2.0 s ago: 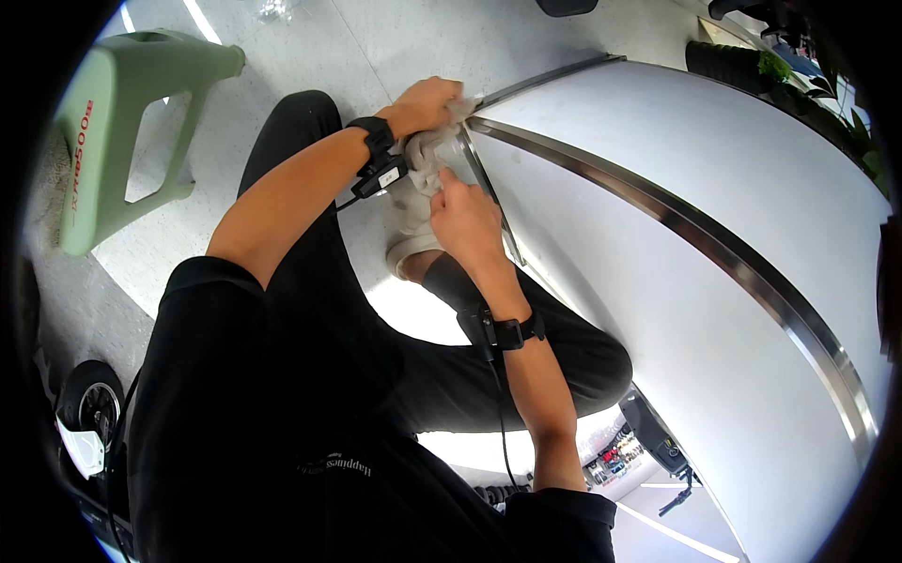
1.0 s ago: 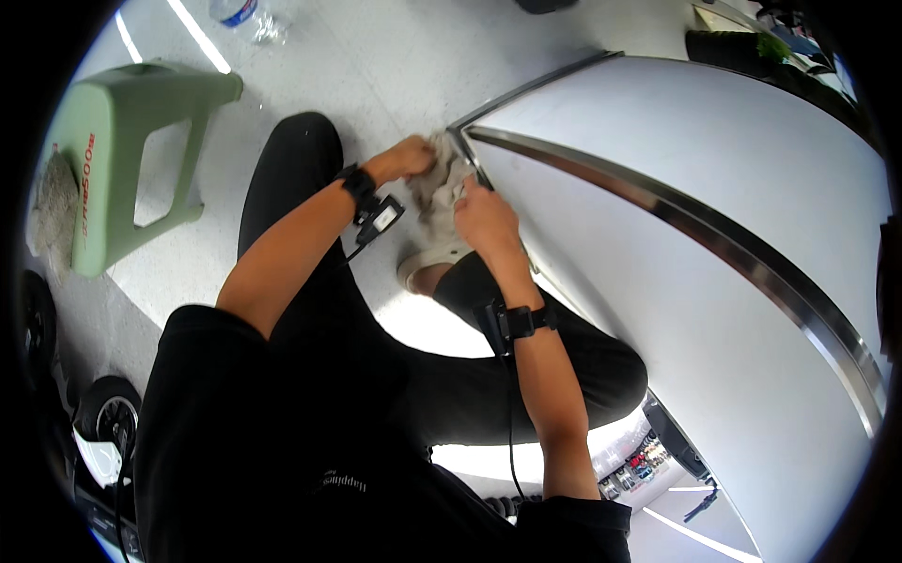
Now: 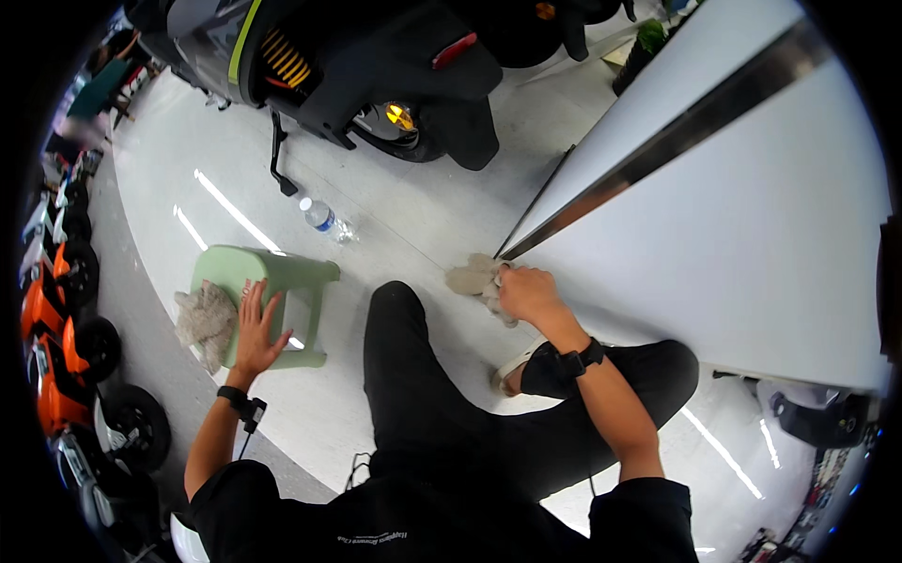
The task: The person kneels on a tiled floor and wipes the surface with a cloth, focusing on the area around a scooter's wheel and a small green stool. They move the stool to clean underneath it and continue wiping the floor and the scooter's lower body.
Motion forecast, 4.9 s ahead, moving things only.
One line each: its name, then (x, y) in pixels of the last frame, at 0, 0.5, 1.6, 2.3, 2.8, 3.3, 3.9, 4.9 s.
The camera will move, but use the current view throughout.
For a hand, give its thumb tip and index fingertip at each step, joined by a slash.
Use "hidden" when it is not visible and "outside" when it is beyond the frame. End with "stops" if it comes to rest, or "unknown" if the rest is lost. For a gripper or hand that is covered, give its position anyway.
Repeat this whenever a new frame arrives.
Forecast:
beige cleaning cloth: (481, 280) (486, 292) (489, 232) (469, 206) (508, 140) (490, 228) (502, 181) (475, 206)
left hand: (287, 332)/(277, 293) (285, 334)/(278, 301) (284, 338)/(278, 323) (286, 330)/(280, 319) (286, 329)/(278, 313) (490, 257)/(487, 222) (489, 213)/(507, 178) (461, 227)/(462, 197)
right hand: (504, 290)/(506, 282) (506, 293)/(507, 287) (557, 234)/(541, 221) (547, 165)/(538, 151) (529, 149)/(528, 135) (505, 193)/(503, 183) (542, 199)/(527, 168) (439, 223)/(422, 218)

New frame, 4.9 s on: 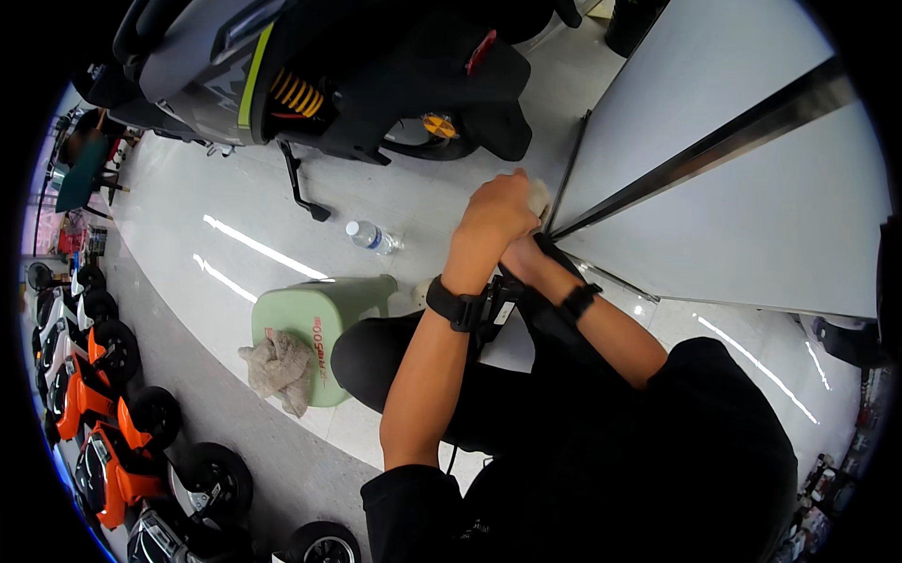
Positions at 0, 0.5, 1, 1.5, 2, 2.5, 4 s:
beige cleaning cloth: (537, 198) (527, 176) (472, 148) (482, 238) (458, 236) stops
left hand: (523, 219)/(515, 190) (497, 208)/(490, 189) (482, 208)/(467, 184) (491, 220)/(487, 207) (486, 184)/(480, 156) (460, 138)/(459, 122) (468, 183)/(455, 142)
right hand: (493, 217)/(473, 215) (502, 188)/(497, 181) (472, 198)/(467, 188) (478, 224)/(472, 212) (505, 195)/(499, 193) (456, 354)/(401, 294) (440, 426)/(404, 432)

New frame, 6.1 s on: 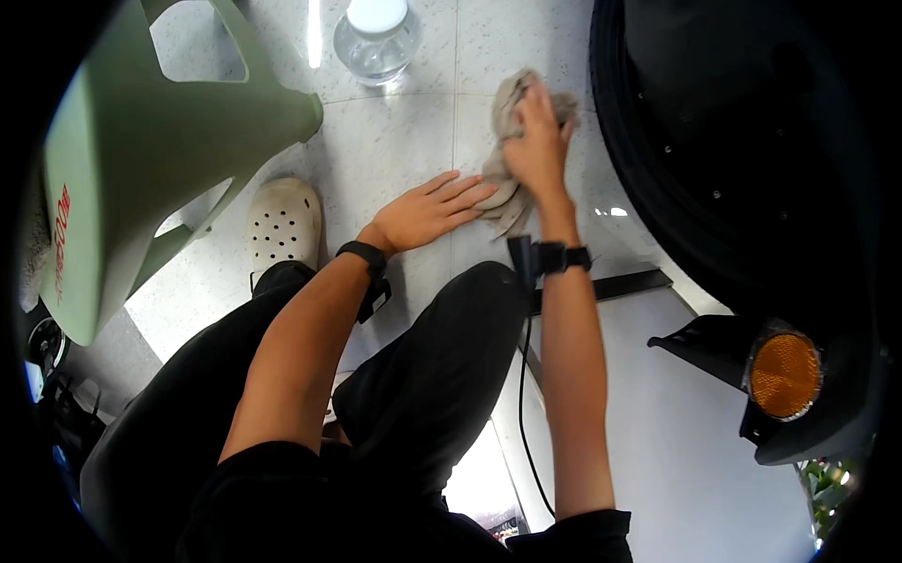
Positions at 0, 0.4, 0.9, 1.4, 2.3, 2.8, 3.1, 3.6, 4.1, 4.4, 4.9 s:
beige cleaning cloth: (516, 148) (520, 133) (502, 90) (503, 104) (510, 152) (506, 146) (492, 144) (496, 124) (469, 120) (430, 121) (422, 121)
left hand: (454, 220)/(478, 206) (449, 205)/(483, 182) (440, 195)/(472, 165) (444, 199)/(473, 166) (450, 202)/(453, 184) (451, 203)/(457, 179) (455, 207)/(459, 179) (455, 204)/(458, 182) (456, 205)/(465, 182) (459, 201)/(473, 172) (457, 200)/(470, 174)
right hand: (522, 136)/(520, 113) (541, 93)/(566, 79) (517, 8)/outside (544, 30)/(587, 25) (474, 116)/(447, 84) (435, 109)/(412, 77) (426, 151)/(387, 126) (422, 136)/(401, 100) (397, 138)/(378, 103) (352, 140)/(326, 106) (349, 144)/(321, 110)

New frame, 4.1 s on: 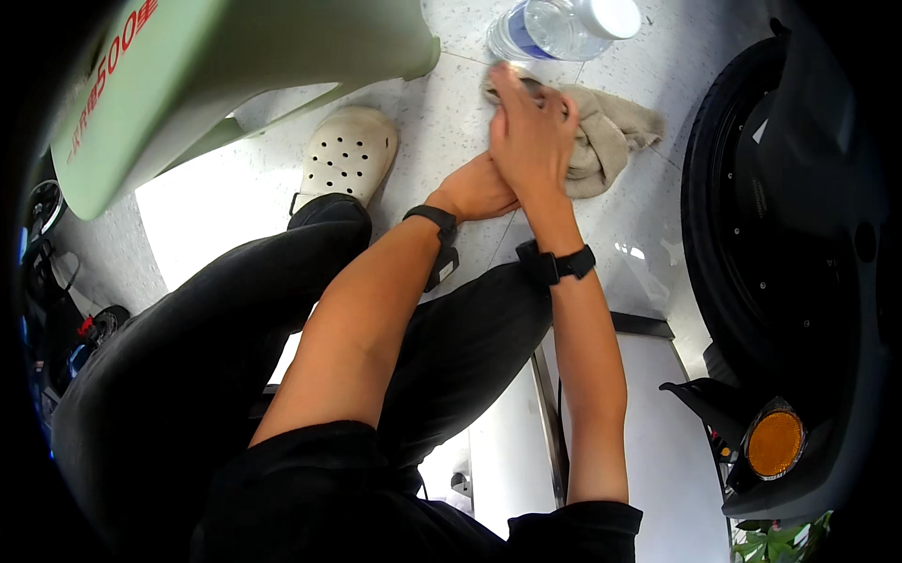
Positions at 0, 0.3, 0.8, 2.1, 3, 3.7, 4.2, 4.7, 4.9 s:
beige cleaning cloth: (589, 134) (564, 120) (559, 118) (594, 183) (588, 174) (537, 240) (419, 281) (431, 281) (430, 316)
left hand: (521, 198)/(536, 179) (527, 196)/(551, 175) (526, 194)/(548, 175) (524, 192)/(542, 175) (532, 191)/(548, 177) (528, 220)/(533, 211) (386, 267)/(425, 252) (432, 266)/(430, 245) (444, 315)/(439, 292)
right hand: (499, 114)/(496, 73) (456, 97)/(446, 53) (452, 100)/(440, 55) (640, 152)/(664, 135) (643, 131)/(660, 113) (579, 248)/(603, 262) (450, 283)/(482, 293) (453, 290)/(489, 289) (407, 320)/(442, 324)

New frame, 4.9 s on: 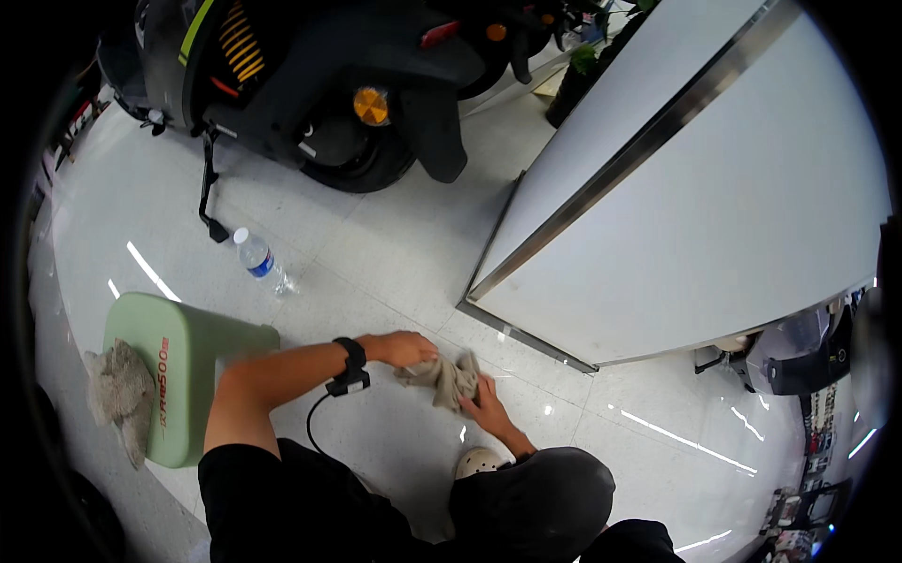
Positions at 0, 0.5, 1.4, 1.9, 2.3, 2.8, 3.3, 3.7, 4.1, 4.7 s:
beige cleaning cloth: (447, 377) (465, 401) (452, 357) (487, 411) (503, 426) (505, 378) (505, 420) (507, 394) (522, 395) (490, 418)
left hand: (432, 360)/(421, 363) (460, 407)/(447, 394) (425, 388)/(442, 352) (423, 421)/(448, 403) (445, 409)/(466, 406) (461, 372)/(471, 368) (449, 408)/(461, 405) (461, 394)/(476, 389) (457, 407)/(475, 392) (450, 401)/(460, 398)
right hand: (455, 400)/(467, 373) (484, 402)/(486, 393) (459, 355)/(456, 325) (514, 429)/(524, 398) (520, 454)/(549, 428) (518, 391)/(537, 364) (535, 435)/(533, 403) (529, 394)/(509, 368) (570, 405)/(566, 383) (526, 455)/(527, 436)

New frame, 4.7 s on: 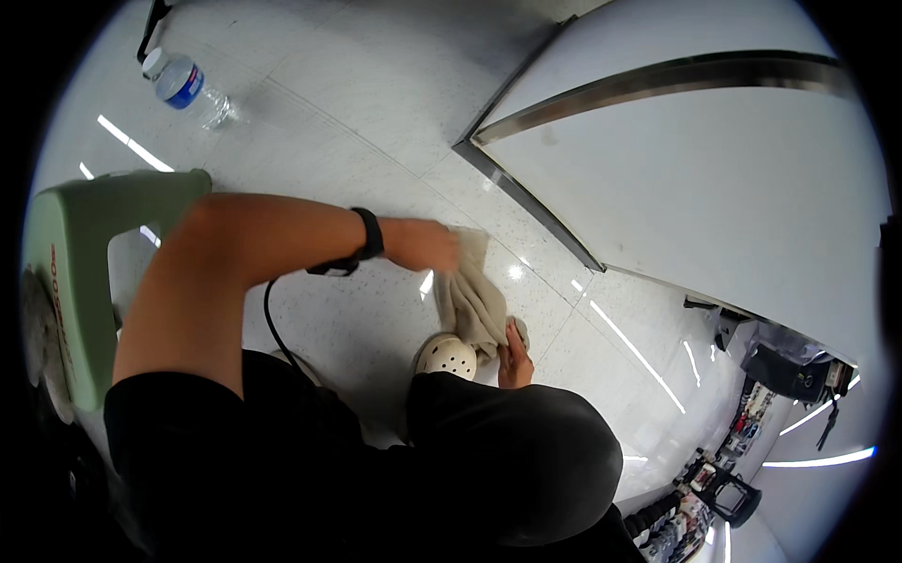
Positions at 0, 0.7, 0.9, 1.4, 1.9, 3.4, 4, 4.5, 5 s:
beige cleaning cloth: (472, 293) (413, 196) (418, 176) (410, 131) (408, 141) (497, 58) (512, 48) (487, 81) (428, 135)
left hand: (428, 264)/(442, 262) (363, 104)/(363, 108) (387, 103)/(377, 106) (371, 158)/(389, 133) (371, 152)/(394, 131) (465, 86)/(480, 63) (472, 76)/(479, 59) (465, 97)/(475, 86) (398, 165)/(412, 150)
right hand: (503, 345)/(510, 323) (474, 187)/(489, 201) (471, 91)/(488, 97) (395, 115)/(431, 95) (455, 94)/(466, 90) (548, 56)/(551, 54) (554, 44)/(558, 41) (504, 69)/(513, 61) (453, 144)/(467, 126)

